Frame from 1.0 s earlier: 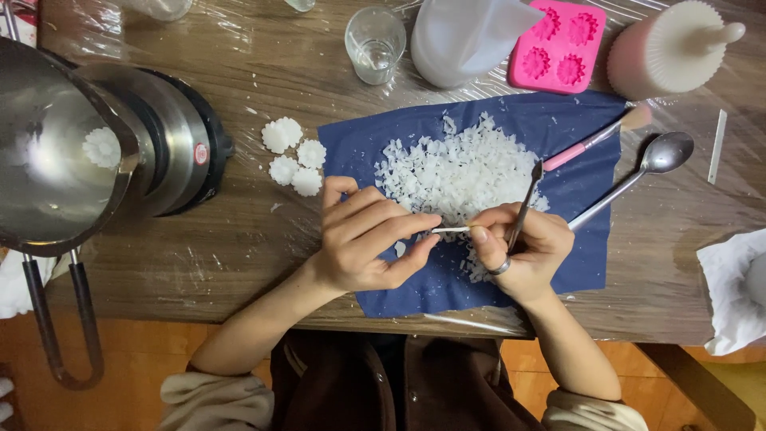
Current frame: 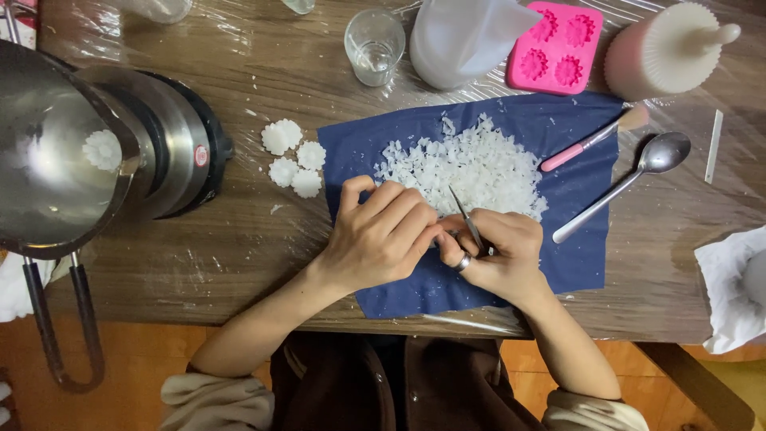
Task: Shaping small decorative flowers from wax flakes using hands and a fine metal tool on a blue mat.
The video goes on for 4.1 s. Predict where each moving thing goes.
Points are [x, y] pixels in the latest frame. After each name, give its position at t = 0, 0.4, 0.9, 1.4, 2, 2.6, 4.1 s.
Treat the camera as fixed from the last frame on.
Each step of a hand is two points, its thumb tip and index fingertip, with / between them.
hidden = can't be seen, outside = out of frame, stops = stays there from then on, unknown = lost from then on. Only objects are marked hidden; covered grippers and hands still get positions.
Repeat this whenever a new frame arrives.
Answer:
thin metal sculpting tool: [468, 220] [484, 224] [521, 210] [502, 227] [503, 215] [502, 226] [502, 231]
left hand: [440, 216]/[427, 228] [438, 217]/[429, 234] [440, 217]/[439, 226] [446, 222]/[446, 222] [445, 228]/[443, 237] stops
right hand: [438, 231]/[456, 246] [445, 232]/[449, 233] [465, 224]/[470, 216] [454, 226]/[454, 220] [458, 225]/[460, 227] [449, 237]/[457, 229] [459, 234]/[457, 232]

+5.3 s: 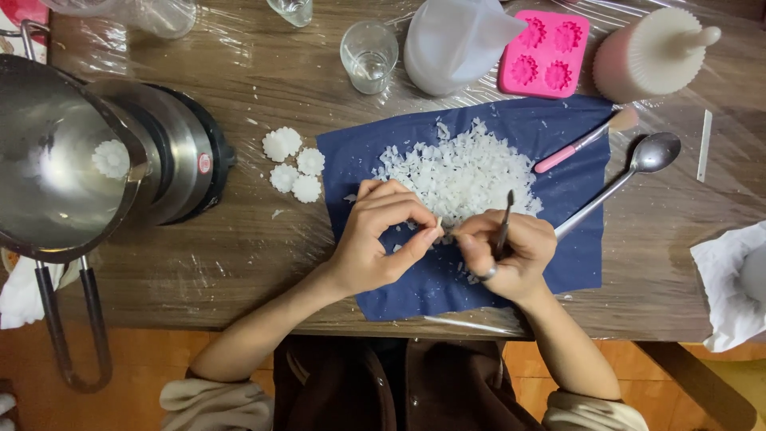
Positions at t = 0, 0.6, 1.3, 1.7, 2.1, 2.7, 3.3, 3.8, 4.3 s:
thin metal sculpting tool: [504, 224] [493, 213] [500, 205] [561, 180] [563, 188] [563, 182] [568, 148] [469, 196] hidden
short white candle wick: [439, 224] [441, 230] [448, 228] [382, 155] [347, 64] [359, 56] stops
small white wax piece: [397, 248] [397, 248] [397, 248] [397, 248] [397, 248] [397, 248] [407, 236] [424, 178] [411, 188]
left hand: [438, 229]/[438, 238] [443, 238]/[441, 238] [462, 233]/[457, 248] [392, 171]/[398, 177] [367, 76]/[371, 75] [407, 161]/[400, 139] [417, 241]/[416, 232] [416, 187]/[435, 177] [397, 202]/[424, 172]
right hand: [460, 232]/[461, 236] [447, 233]/[454, 218] [467, 222]/[464, 229] [528, 194]/[510, 189] [533, 200]/[514, 197] [565, 204]/[507, 195] [571, 165]/[539, 124] [472, 198]/[463, 186] [472, 214]/[445, 207]

